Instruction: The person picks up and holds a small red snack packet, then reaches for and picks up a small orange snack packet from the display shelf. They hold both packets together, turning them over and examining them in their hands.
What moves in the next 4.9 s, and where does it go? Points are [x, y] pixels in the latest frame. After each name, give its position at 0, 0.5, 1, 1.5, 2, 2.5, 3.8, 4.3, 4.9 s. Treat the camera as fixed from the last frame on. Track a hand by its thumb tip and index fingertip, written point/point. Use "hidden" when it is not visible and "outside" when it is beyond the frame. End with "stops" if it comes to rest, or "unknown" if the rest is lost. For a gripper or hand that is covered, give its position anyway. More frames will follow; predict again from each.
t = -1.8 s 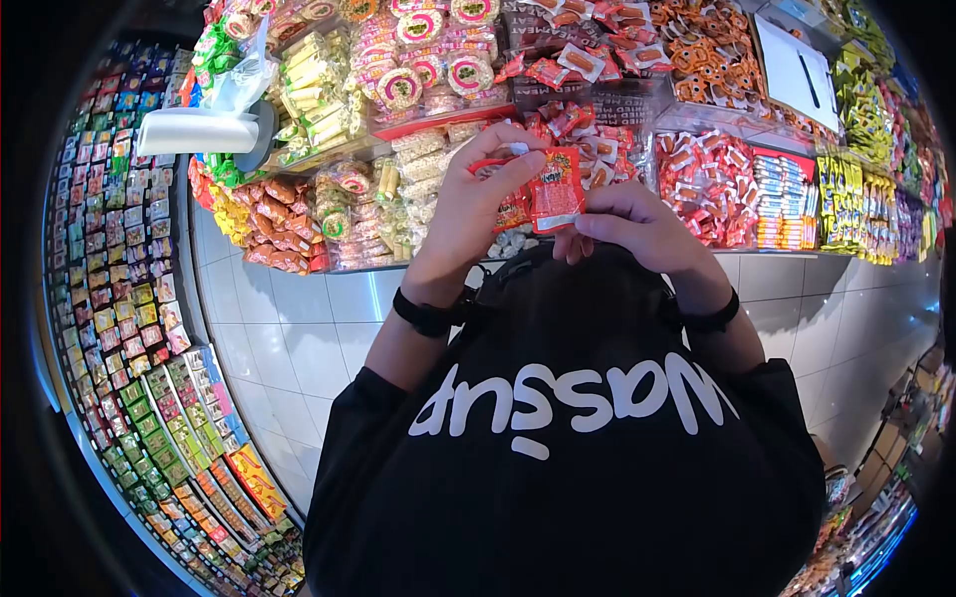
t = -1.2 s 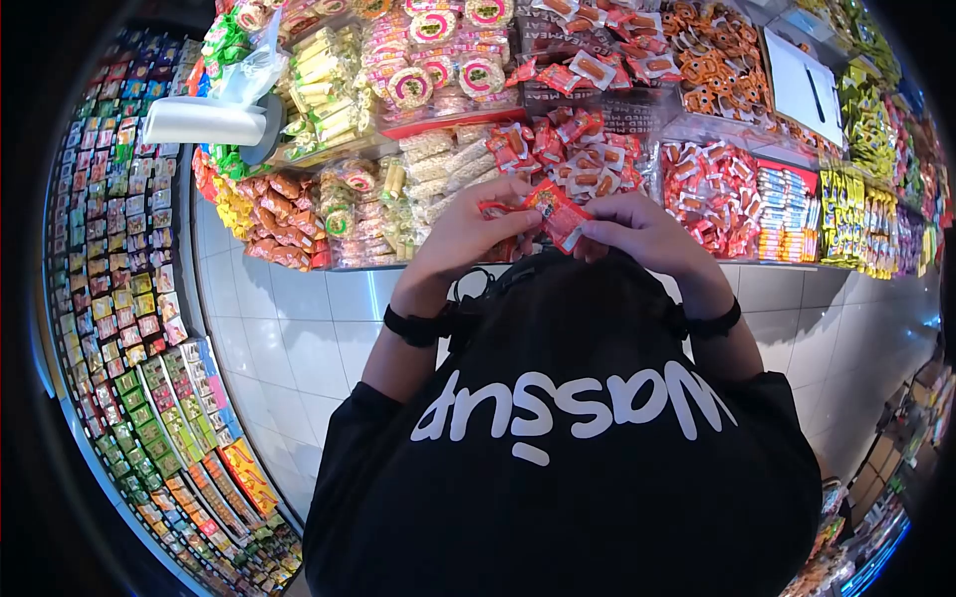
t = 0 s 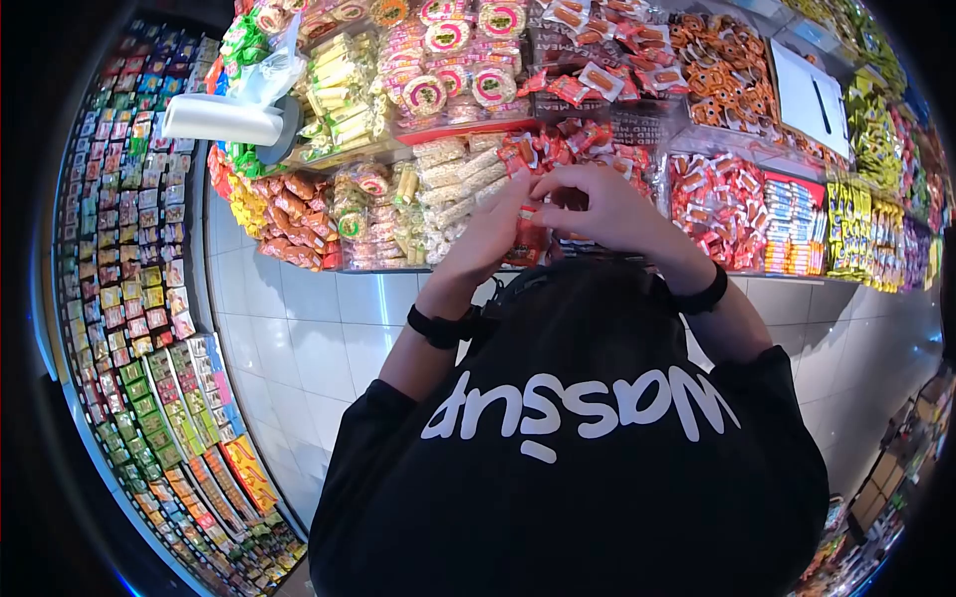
small red snack packet: [533, 218] [573, 207] [641, 214] [757, 276] [805, 330] [819, 319] [845, 341] [796, 311] [663, 292]
small red snack packet: hidden [532, 235] [563, 231] [680, 313] [784, 327] [793, 312] [829, 335] [785, 335] [655, 306]
left hand: [521, 171]/[559, 192] [523, 212]/[539, 195] [569, 226]/[569, 205] [668, 260]/[695, 264] [786, 290]/[804, 278] [789, 315]/[790, 300] [827, 340]/[832, 319] [792, 329]/[790, 303] [668, 310]/[663, 279]
right hand: [542, 216]/[542, 203] [595, 192]/[602, 195] [665, 220]/[648, 187] [768, 291]/[758, 261] [810, 345]/[792, 323] [833, 313]/[821, 301] [854, 333]/[846, 338] [803, 324]/[792, 296] [677, 285]/[676, 279]

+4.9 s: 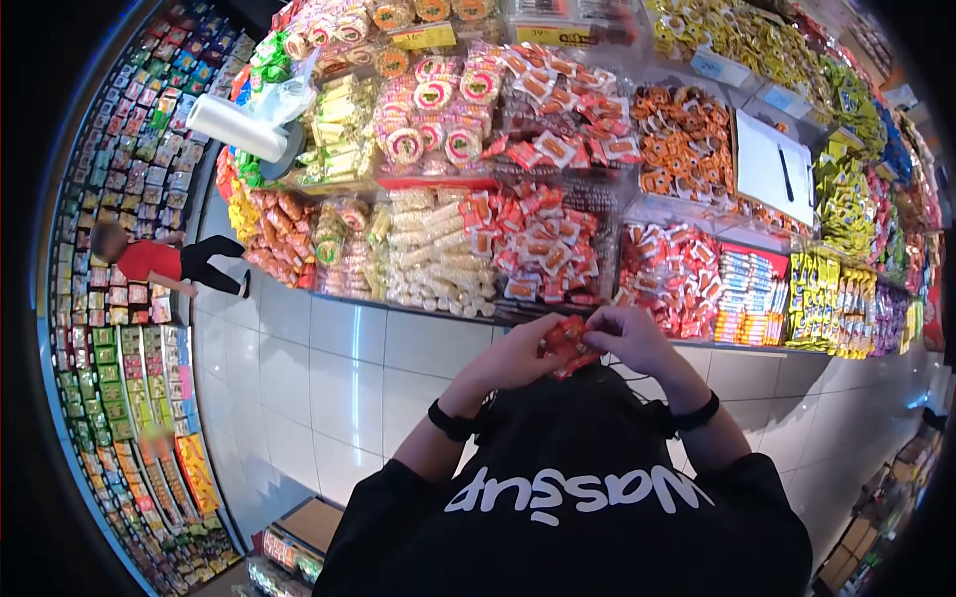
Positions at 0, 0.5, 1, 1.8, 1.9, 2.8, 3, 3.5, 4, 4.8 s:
small red snack packet: [572, 340] [528, 178] [522, 145] hidden hidden hidden hidden hidden hidden hidden
small red snack packet: [563, 352] [524, 183] [518, 149] hidden hidden hidden hidden hidden hidden hidden
left hand: [571, 356]/[573, 329] [449, 295]/[461, 278] [418, 287]/[432, 274] [493, 289]/[505, 279] [511, 294]/[522, 284] [638, 364]/[633, 350] [641, 360]/[636, 346] [638, 351]/[633, 339] [572, 315]/[576, 303] [595, 307]/[600, 298]
right hand: [588, 336]/[589, 331] [544, 177]/[545, 178] [535, 135]/[539, 137] [705, 286]/[712, 281] [678, 306]/[691, 286] [652, 315]/[642, 296] [656, 314]/[648, 298] [659, 309]/[651, 295] [661, 275]/[671, 253] [679, 270]/[680, 263]

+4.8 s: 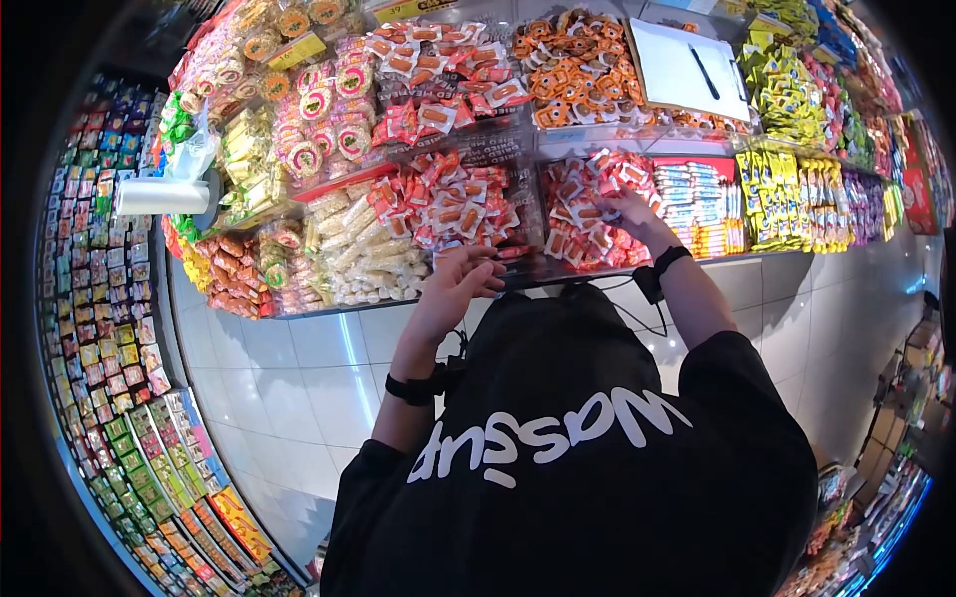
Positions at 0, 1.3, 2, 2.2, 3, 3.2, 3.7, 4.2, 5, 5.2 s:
small red snack packets: hidden [634, 228] [699, 249] [700, 250] [685, 264] [682, 262] [646, 261] [653, 252] [638, 237] [635, 234]
bunch of red and white packets with orange snacks: [615, 204] [696, 213] [746, 213] [750, 212] [728, 237] [730, 245] [747, 232] [719, 257] [715, 247] [722, 245]
left hand: [487, 263]/[496, 252] [626, 233]/[633, 226] [707, 252]/[701, 220] [713, 255]/[698, 224] [712, 263]/[703, 249] [712, 264]/[698, 254] [669, 267]/[656, 264] [691, 250]/[678, 236] [685, 233]/[665, 216] [675, 228]/[657, 206]
right hand: [601, 198]/[604, 190] [701, 233]/[683, 194] [753, 241]/[734, 188] [756, 244]/[737, 193] [734, 267]/[712, 211] [727, 281]/[712, 222] [747, 263]/[729, 196] [709, 293]/[697, 228] [708, 278]/[695, 217] [725, 265]/[709, 215]

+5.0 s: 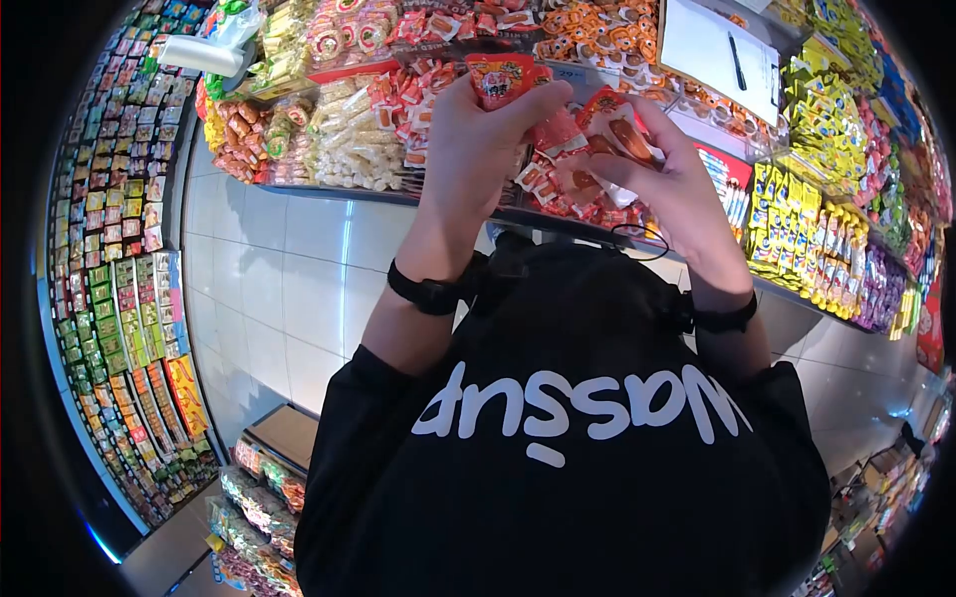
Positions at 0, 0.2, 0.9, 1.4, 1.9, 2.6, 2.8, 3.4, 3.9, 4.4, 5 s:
small red snack packets: [503, 87] [500, 82] [575, 121] [517, 107] [525, 115] [555, 110] [560, 115] [567, 125] [535, 121] [517, 126] [540, 153]
bunch of red and white packets with orange snacks: [620, 134] [633, 138] [657, 117] [693, 108] [642, 119] [649, 116] [654, 117] [661, 134] [684, 146] [662, 153] [636, 135]
left hand: [560, 90]/[551, 81] [546, 81]/[541, 67] [605, 130]/[601, 138] [556, 108]/[563, 105] [564, 113]/[578, 97] [580, 103]/[586, 109] [587, 111]/[588, 110] [613, 137]/[603, 122] [582, 117]/[574, 115] [562, 118]/[559, 108] [580, 143]/[577, 126]
right hand: [597, 161]/[603, 101] [627, 156]/[626, 105] [655, 124]/[647, 89] [684, 110]/[683, 81] [622, 137]/[624, 96] [627, 129]/[640, 91] [632, 131]/[638, 96] [636, 152]/[644, 121] [671, 138]/[662, 126] [654, 151]/[639, 139] [603, 154]/[598, 145]

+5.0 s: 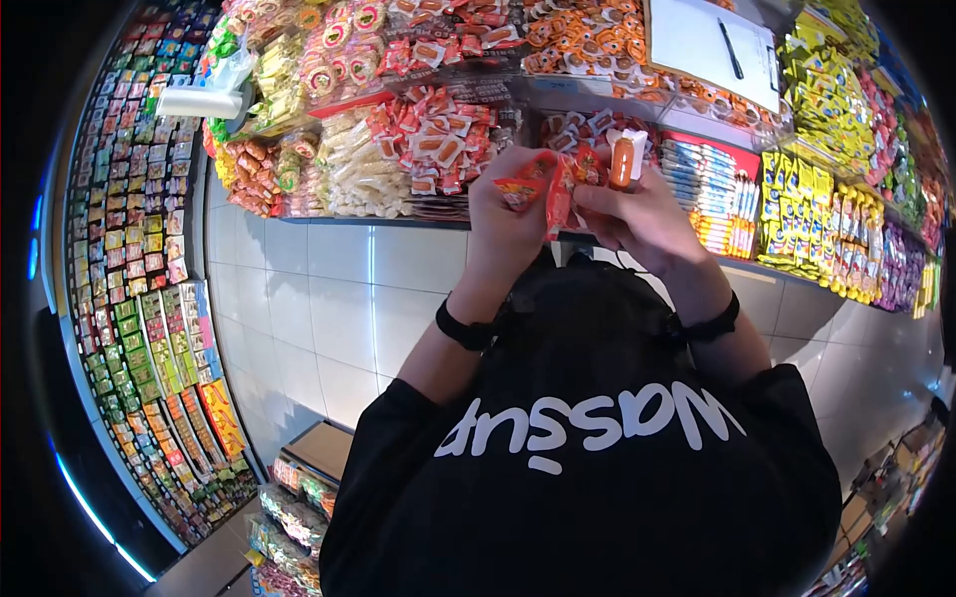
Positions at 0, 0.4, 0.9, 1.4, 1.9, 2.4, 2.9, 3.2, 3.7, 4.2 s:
small red snack packets: [521, 194] [500, 179] [387, 139] [309, 126] [306, 127] [325, 125] [354, 115] [421, 114] [459, 124] [498, 88]
bunch of red and white packets with orange snacks: [615, 164] [572, 144] [456, 96] [386, 92] [413, 104] [451, 122] [544, 149] [650, 181] [689, 204] [708, 178]
left hand: [561, 178]/[556, 160] [532, 183]/[516, 158] [394, 124]/[408, 123] [308, 121]/[323, 115] [303, 128]/[319, 119] [318, 118]/[339, 115] [346, 115]/[368, 109] [408, 105]/[445, 97] [453, 115]/[488, 111] [500, 66]/[507, 69]
right hand: [582, 189]/[578, 178] [541, 171]/[548, 161] [430, 120]/[442, 106] [373, 99]/[385, 94] [404, 101]/[414, 98] [443, 111]/[454, 109] [546, 135]/[550, 132] [648, 169]/[646, 166] [688, 193]/[683, 190] [705, 173]/[698, 166]

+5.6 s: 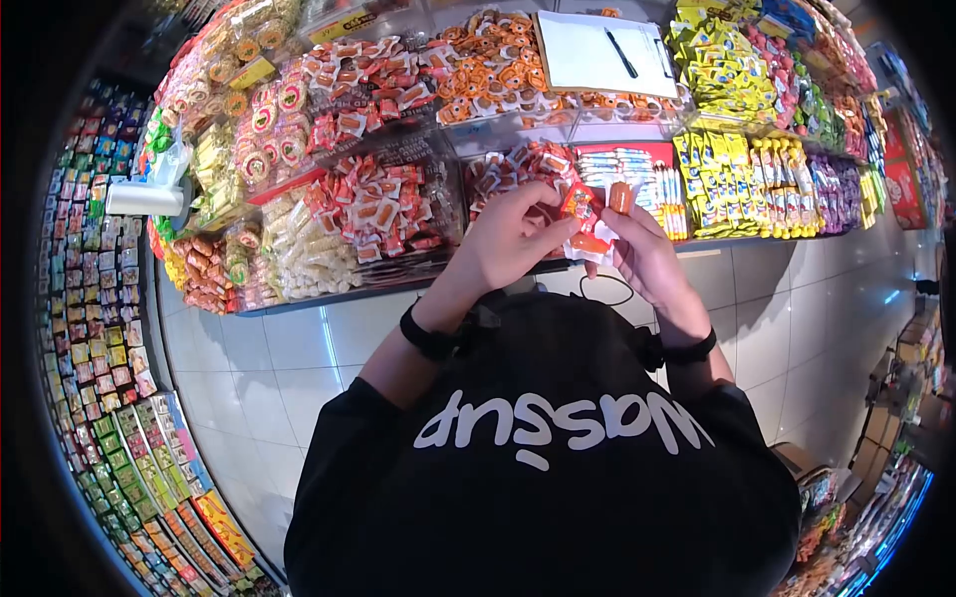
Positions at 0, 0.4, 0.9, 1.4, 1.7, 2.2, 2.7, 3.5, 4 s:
bunch of red and white packets with orange snacks: [600, 222] [623, 270] [660, 284] [667, 249] [641, 269] [695, 248] [654, 247] [658, 215] [619, 245]
small red snack packet: [578, 204] [592, 228] [583, 267] [607, 268] [595, 251] [576, 229] [560, 238] [576, 254] [584, 252]
left hand: [569, 225]/[564, 214] [572, 227]/[575, 221] [561, 242]/[569, 235] [594, 252]/[602, 246] [587, 234]/[589, 226] [577, 236]/[574, 200] [562, 232]/[573, 209] [584, 246]/[602, 239] [591, 240]/[606, 229]
right hand: [611, 212]/[585, 202] [637, 256]/[611, 246] [661, 284]/[646, 254] [656, 258]/[652, 223] [618, 285]/[610, 244] [667, 253]/[656, 241] [631, 251]/[626, 252] [664, 229]/[637, 212] [638, 246]/[622, 231]

